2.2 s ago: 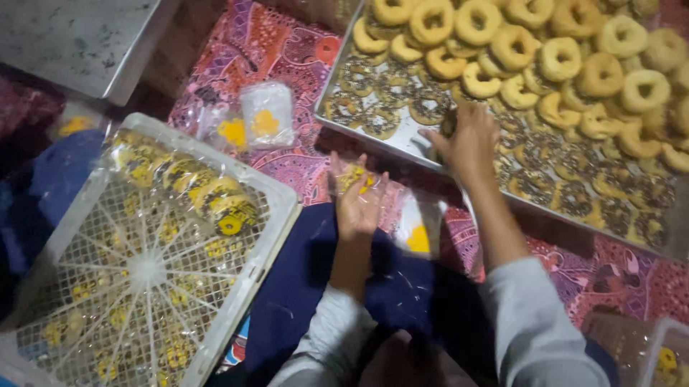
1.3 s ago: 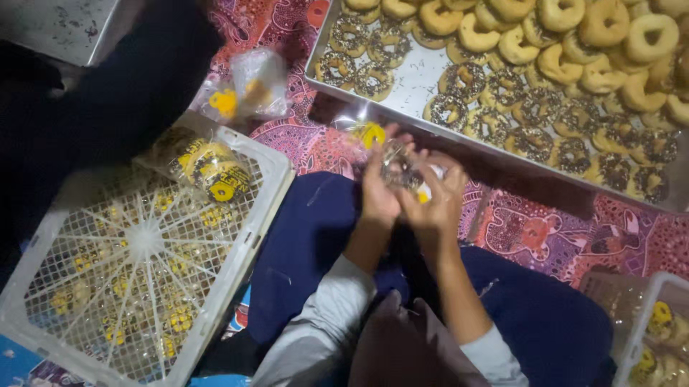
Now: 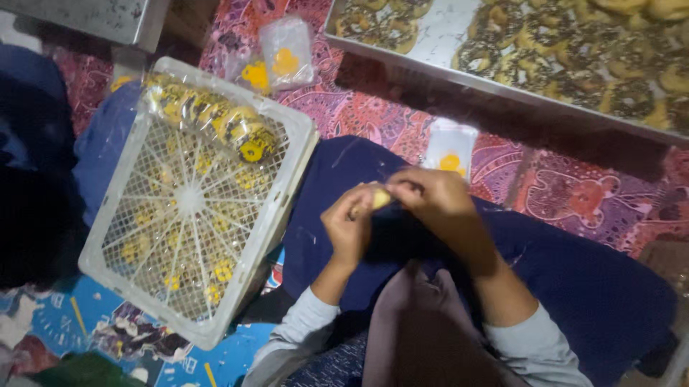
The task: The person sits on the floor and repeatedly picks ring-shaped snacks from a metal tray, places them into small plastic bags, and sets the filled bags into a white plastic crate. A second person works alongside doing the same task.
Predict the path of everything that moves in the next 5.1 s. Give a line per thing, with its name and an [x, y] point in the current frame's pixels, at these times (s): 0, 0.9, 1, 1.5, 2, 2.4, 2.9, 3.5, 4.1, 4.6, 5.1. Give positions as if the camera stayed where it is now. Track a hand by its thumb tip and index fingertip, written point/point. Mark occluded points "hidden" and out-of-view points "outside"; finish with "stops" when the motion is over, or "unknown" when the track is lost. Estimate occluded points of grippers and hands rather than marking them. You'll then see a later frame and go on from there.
chocolate sprinkle donut: [379, 198] [379, 192] [364, 206] [357, 186] [476, 179] [479, 182] [483, 187] [488, 193] stops
clear bag with yellow logo: [379, 197] [377, 186] [364, 202] [358, 184] [477, 176] [480, 180] [484, 185] [488, 190] stops
chocolate sprinkle donut: [394, 34] [394, 34] [394, 34] [394, 34] [394, 34] [394, 34] [394, 34] [394, 34] [409, 103] [380, 193] [382, 208]
clear bag with yellow logo: hidden hidden hidden hidden [453, 143] [456, 131] [448, 97] [347, 99] [397, 83] [380, 191] [382, 205]
left hand: [372, 190]/[374, 184] [350, 198]/[345, 184] [338, 196]/[326, 179] [335, 186]/[338, 193] [442, 140]/[445, 125] [454, 134]/[454, 118] [447, 128]/[436, 116] [321, 88]/[342, 85] [375, 85]/[399, 67] [368, 180]/[373, 174] [373, 193]/[376, 182]
right hand: [402, 186]/[399, 177] [380, 216]/[378, 185] [375, 211]/[365, 195] [384, 182]/[388, 188] [494, 160]/[500, 152] [471, 127]/[467, 126] [442, 124]/[448, 109] [416, 51]/[399, 15] [410, 120]/[425, 76] [401, 178]/[400, 174] [382, 183]/[377, 162]

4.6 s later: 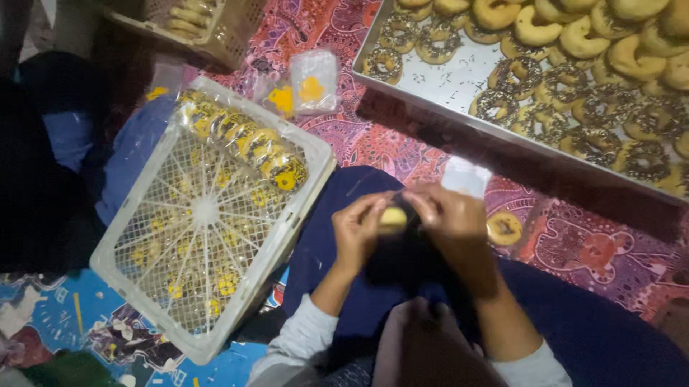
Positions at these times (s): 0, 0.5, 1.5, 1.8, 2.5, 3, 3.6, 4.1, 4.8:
chocolate sprinkle donut: [504, 228] [504, 228] [504, 228] [518, 243] [562, 290] hidden hidden hidden hidden
clear bag with yellow logo: [504, 226] [504, 226] [504, 226] [519, 242] [566, 290] hidden hidden hidden hidden
chocolate sprinkle donut: [393, 216] [394, 230] [391, 207] [500, 209] [595, 283] hidden hidden hidden hidden
clear bag with yellow logo: [393, 214] [393, 228] [389, 205] [501, 208] [598, 283] hidden hidden hidden hidden
chocolate sprinkle donut: [437, 43] [437, 43] [437, 43] [437, 43] [437, 43] [437, 43] [437, 43] [437, 43] [453, 69]
clear bag with yellow logo: hidden hidden hidden hidden hidden [475, 170] [470, 189] [457, 152] [401, 149]
left hand: [382, 202]/[388, 196] [386, 214]/[390, 204] [374, 206]/[372, 215] [474, 204]/[469, 201] [553, 276]/[590, 240] [466, 160]/[465, 161] [496, 187]/[491, 153] [457, 165]/[445, 137] [371, 130]/[385, 126]
right hand: [416, 204]/[416, 199] [396, 206]/[393, 185] [409, 205]/[415, 217] [510, 209]/[510, 200] [625, 294]/[592, 261] outside [523, 199]/[523, 189] [463, 193]/[469, 170] [462, 79]/[482, 62]

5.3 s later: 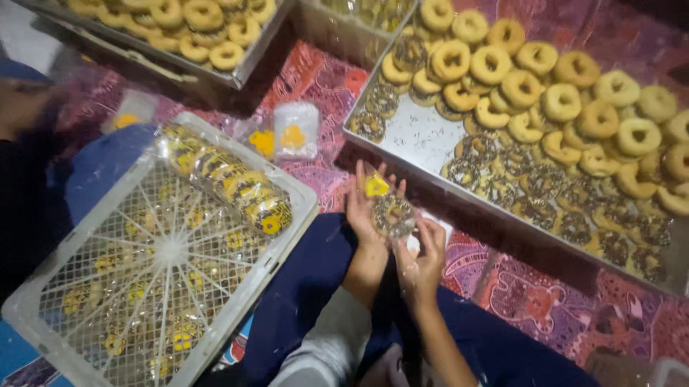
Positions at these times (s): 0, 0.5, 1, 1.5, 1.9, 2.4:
chocolate sprinkle donut: [393, 216] [405, 234] [390, 276] [356, 293] [354, 287] [352, 280]
clear bag with yellow logo: [380, 193] [389, 198] [370, 255] [353, 277] [357, 275] [342, 273]
left hand: [351, 186]/[366, 169] [396, 215]/[404, 207] [390, 289]/[393, 276] [344, 268]/[345, 261] [360, 268]/[362, 260] [331, 269]/[326, 250]
right hand: [394, 240]/[414, 215] [405, 241]/[414, 217] [397, 280]/[394, 260] [371, 289]/[368, 290] [370, 273]/[363, 255] [363, 288]/[356, 269]

